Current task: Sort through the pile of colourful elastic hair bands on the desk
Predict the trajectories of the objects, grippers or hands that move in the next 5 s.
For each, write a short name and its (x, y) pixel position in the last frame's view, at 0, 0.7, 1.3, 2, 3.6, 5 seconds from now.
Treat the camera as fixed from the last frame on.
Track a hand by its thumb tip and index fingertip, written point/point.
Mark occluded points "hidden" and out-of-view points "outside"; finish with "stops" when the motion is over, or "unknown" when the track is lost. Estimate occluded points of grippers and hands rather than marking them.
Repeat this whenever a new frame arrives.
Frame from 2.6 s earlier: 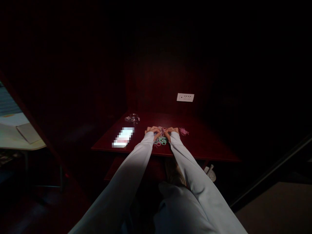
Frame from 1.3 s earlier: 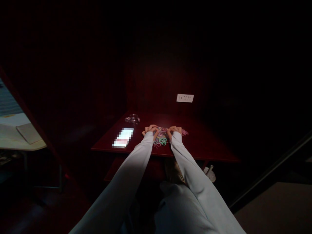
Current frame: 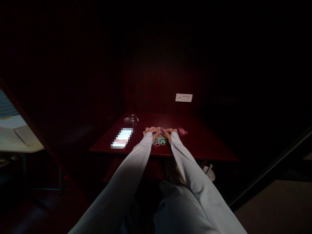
left hand: (158, 132)/(159, 135) (159, 133)/(159, 134) (159, 132)/(159, 133) (157, 132)/(158, 134) (152, 128)/(156, 130) (152, 127)/(156, 132)
right hand: (162, 128)/(162, 134) (162, 130)/(162, 135) (162, 130)/(162, 136) (172, 126)/(171, 131) (164, 132)/(164, 131) (171, 122)/(164, 133)

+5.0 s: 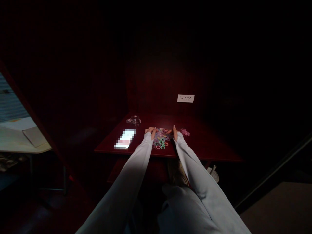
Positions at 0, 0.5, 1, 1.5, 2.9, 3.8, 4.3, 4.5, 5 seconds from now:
left hand: (154, 128)/(158, 133) (154, 128)/(158, 133) (155, 128)/(158, 134) (155, 130)/(159, 134) (155, 131)/(159, 134) (159, 133)/(160, 134) (160, 131)/(162, 134) (161, 133)/(162, 136) (161, 134)/(162, 136)
right hand: (173, 123)/(166, 134) (174, 124)/(167, 137) (171, 130)/(170, 135) (168, 136)/(168, 135) (167, 135)/(168, 138) (167, 133)/(167, 135) (165, 132)/(165, 136) (164, 134)/(164, 136) (162, 134)/(164, 136)

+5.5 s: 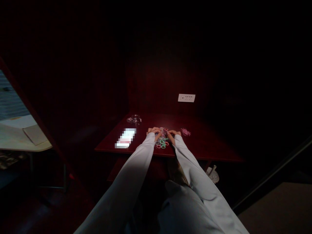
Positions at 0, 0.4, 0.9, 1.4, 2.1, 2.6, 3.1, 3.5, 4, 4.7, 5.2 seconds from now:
left hand: (160, 133)/(161, 136) (161, 133)/(162, 136) (161, 133)/(162, 135) (162, 133)/(162, 136) (160, 132)/(161, 135) (161, 131)/(160, 139) (160, 133)/(161, 136) (160, 133)/(161, 135) (160, 133)/(161, 135) (158, 133)/(160, 134) (151, 125)/(157, 131)
right hand: (166, 131)/(165, 134) (164, 133)/(164, 136) (164, 133)/(164, 137) (165, 133)/(165, 137) (166, 133)/(166, 137) (166, 133)/(166, 138) (166, 133)/(166, 138) (165, 134)/(165, 137) (166, 132)/(167, 137) (191, 128)/(189, 131) (172, 125)/(169, 140)

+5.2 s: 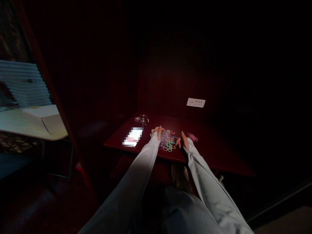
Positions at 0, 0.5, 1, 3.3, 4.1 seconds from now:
left hand: (159, 127)/(165, 133) (159, 126)/(165, 134) (159, 127)/(165, 134) (157, 126)/(164, 133) (159, 126)/(163, 127)
right hand: (181, 129)/(177, 144) (171, 131)/(167, 141) (168, 137)/(165, 147) (174, 136)/(172, 134) (176, 134)/(172, 131)

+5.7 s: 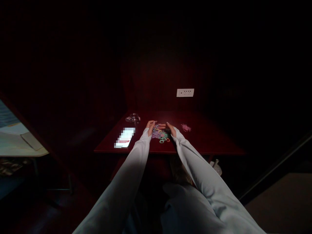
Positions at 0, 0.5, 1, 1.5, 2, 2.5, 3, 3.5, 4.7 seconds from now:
left hand: (154, 121)/(155, 122) (156, 127)/(156, 125) (156, 126)/(156, 126) (153, 125)/(154, 125) (154, 128)/(156, 128) (157, 129)/(158, 129) (158, 129)/(158, 130) (160, 130)/(159, 130) (158, 128)/(158, 129)

